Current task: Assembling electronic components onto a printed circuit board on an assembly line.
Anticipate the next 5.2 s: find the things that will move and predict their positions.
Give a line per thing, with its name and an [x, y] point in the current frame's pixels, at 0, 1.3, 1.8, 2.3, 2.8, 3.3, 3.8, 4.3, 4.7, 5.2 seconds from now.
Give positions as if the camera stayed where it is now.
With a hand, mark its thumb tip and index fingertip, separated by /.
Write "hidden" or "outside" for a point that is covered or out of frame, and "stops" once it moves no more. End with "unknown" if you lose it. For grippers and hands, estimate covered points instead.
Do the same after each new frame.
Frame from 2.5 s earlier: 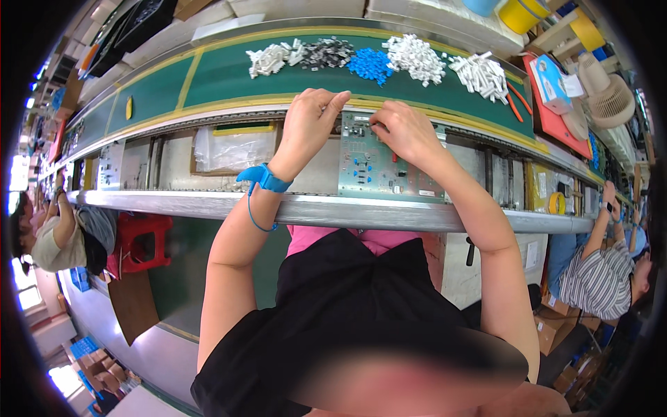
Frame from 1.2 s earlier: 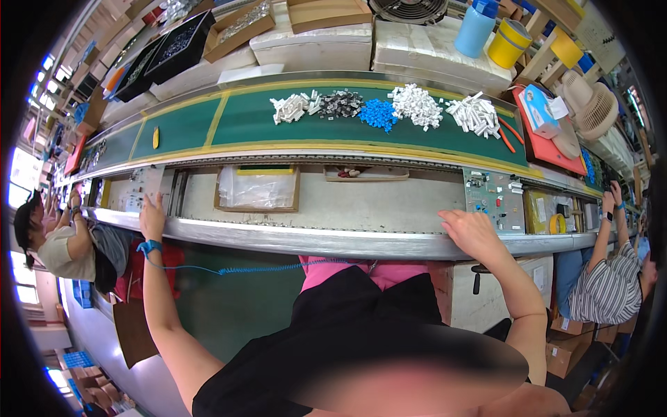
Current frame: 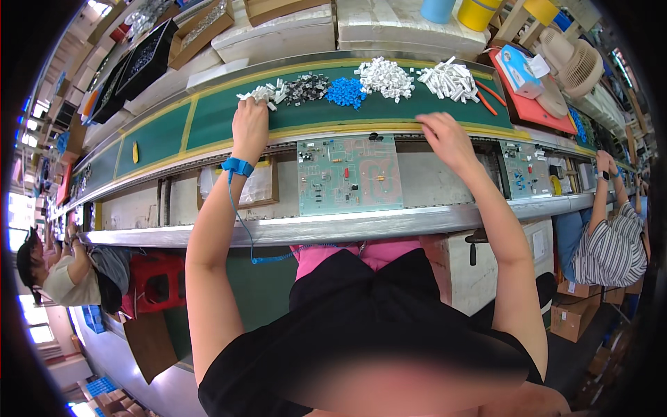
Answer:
long white connector: [250, 99] hidden [412, 199] stops
small white connector: hidden [403, 92] [404, 96] [380, 148] [379, 154] stops
small white connector: hidden hidden hidden hidden [372, 78] [372, 124] [378, 161] stops
small white connector: hidden hidden hidden hidden hidden hidden [411, 93] [406, 95] [397, 129] [400, 143]
left hand: [257, 115]/[261, 108] [374, 209]/[379, 203] [391, 166]/[396, 160] [365, 95]/[365, 94] [377, 88]/[375, 81] [371, 123]/[366, 126] [378, 166]/[374, 163] [380, 156]/[375, 151] [384, 100]/[381, 98] [382, 95]/[381, 94]
right hand: [427, 129]/[421, 119] [406, 93]/[406, 86] [404, 100]/[400, 91] [387, 149]/[384, 143] [387, 155]/[384, 150] [401, 110]/[403, 100] [410, 97]/[413, 91] [406, 99]/[405, 92] [401, 129]/[396, 123] [405, 148]/[403, 145]

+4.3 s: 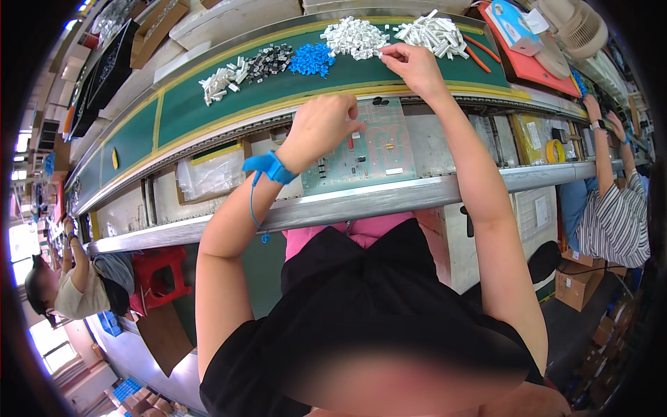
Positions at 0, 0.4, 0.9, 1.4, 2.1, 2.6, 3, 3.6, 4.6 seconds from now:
small white connector: [380, 54] [370, 94] [377, 109] [375, 115] stops
small white connector: hidden hidden [359, 48] [329, 64] [316, 112] [318, 111] hidden hidden hidden
small white connector: hidden hidden hidden hidden [374, 52] [376, 55] [376, 56] [366, 160] [365, 173]
left hand: [356, 125]/[351, 120] [358, 62]/[354, 61] [355, 57]/[353, 56] [328, 67]/[327, 64] [312, 110]/[311, 111] [315, 104]/[314, 103] [363, 60]/[364, 52] [371, 55]/[366, 50] [358, 50]/[356, 43]
right hand: [383, 59]/[382, 51] [377, 93]/[372, 87] [385, 113]/[383, 110] [377, 111]/[375, 105] [377, 56]/[381, 54] [381, 60]/[376, 52] [381, 65]/[380, 58] [372, 164]/[371, 158] [374, 174]/[372, 170]

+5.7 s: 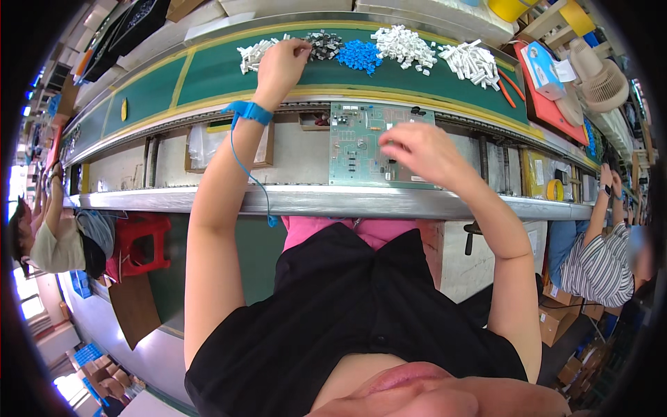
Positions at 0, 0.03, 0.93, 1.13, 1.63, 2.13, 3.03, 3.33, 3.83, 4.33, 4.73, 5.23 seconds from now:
small black component: hidden hidden [309, 61] [303, 64] [338, 88] [348, 117] [356, 110] hidden hidden hidden hidden hidden
small black component: hidden hidden [328, 52] [332, 55] [367, 95] [362, 108] [362, 107] hidden hidden hidden hidden hidden
small blue capacitor: hidden hidden hidden hidden hidden hidden hidden hidden [365, 65] [373, 70] [380, 93] [367, 151]
left hand: [314, 48]/[312, 45] [309, 51]/[306, 49] [310, 60]/[302, 56] [304, 65]/[300, 61] [335, 92]/[337, 84] [344, 122]/[346, 116] [344, 123]/[345, 121] [345, 126]/[349, 125] [345, 121]/[346, 119] [345, 122]/[346, 119] [357, 113]/[356, 105] [353, 67]/[347, 65]
right hand: [386, 156]/[386, 147] [383, 142]/[384, 135] [329, 55]/[335, 51] [336, 60]/[334, 52] [367, 97]/[367, 96] [367, 115]/[367, 107] [367, 110]/[366, 103] [372, 76]/[372, 78] [375, 75]/[373, 74] [378, 77]/[376, 76] [384, 96]/[381, 92] [371, 154]/[371, 147]

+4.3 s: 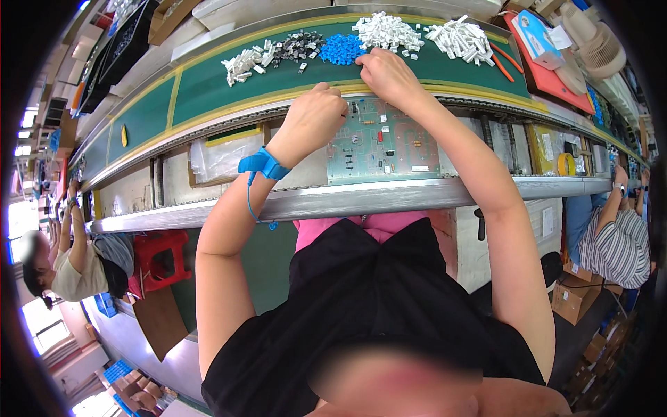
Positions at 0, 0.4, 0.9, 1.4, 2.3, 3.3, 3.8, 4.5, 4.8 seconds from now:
small blue capacitor: [359, 64] [368, 86] [362, 147] [359, 147] [359, 152] [359, 152] [359, 152] [359, 152] hidden
small blue capacitor: hidden hidden [341, 60] [343, 52] [342, 90] [344, 146] stops
small blue capacitor: hidden hidden hidden hidden hidden hidden [357, 59] [367, 100] [366, 149]
left hand: [340, 120]/[340, 116] [349, 109]/[347, 102] [340, 62]/[335, 61] [343, 57]/[341, 56] [340, 96]/[337, 90] [341, 149]/[341, 141] [340, 149]/[343, 143] [342, 78]/[343, 73] [345, 73]/[344, 73]
right hand: [367, 69]/[366, 68] [375, 88]/[371, 84] [369, 149]/[367, 142] [370, 145]/[368, 138] [367, 130]/[366, 123] [364, 66]/[363, 63] [369, 67]/[363, 62] [373, 103]/[370, 100] [374, 155]/[370, 145]

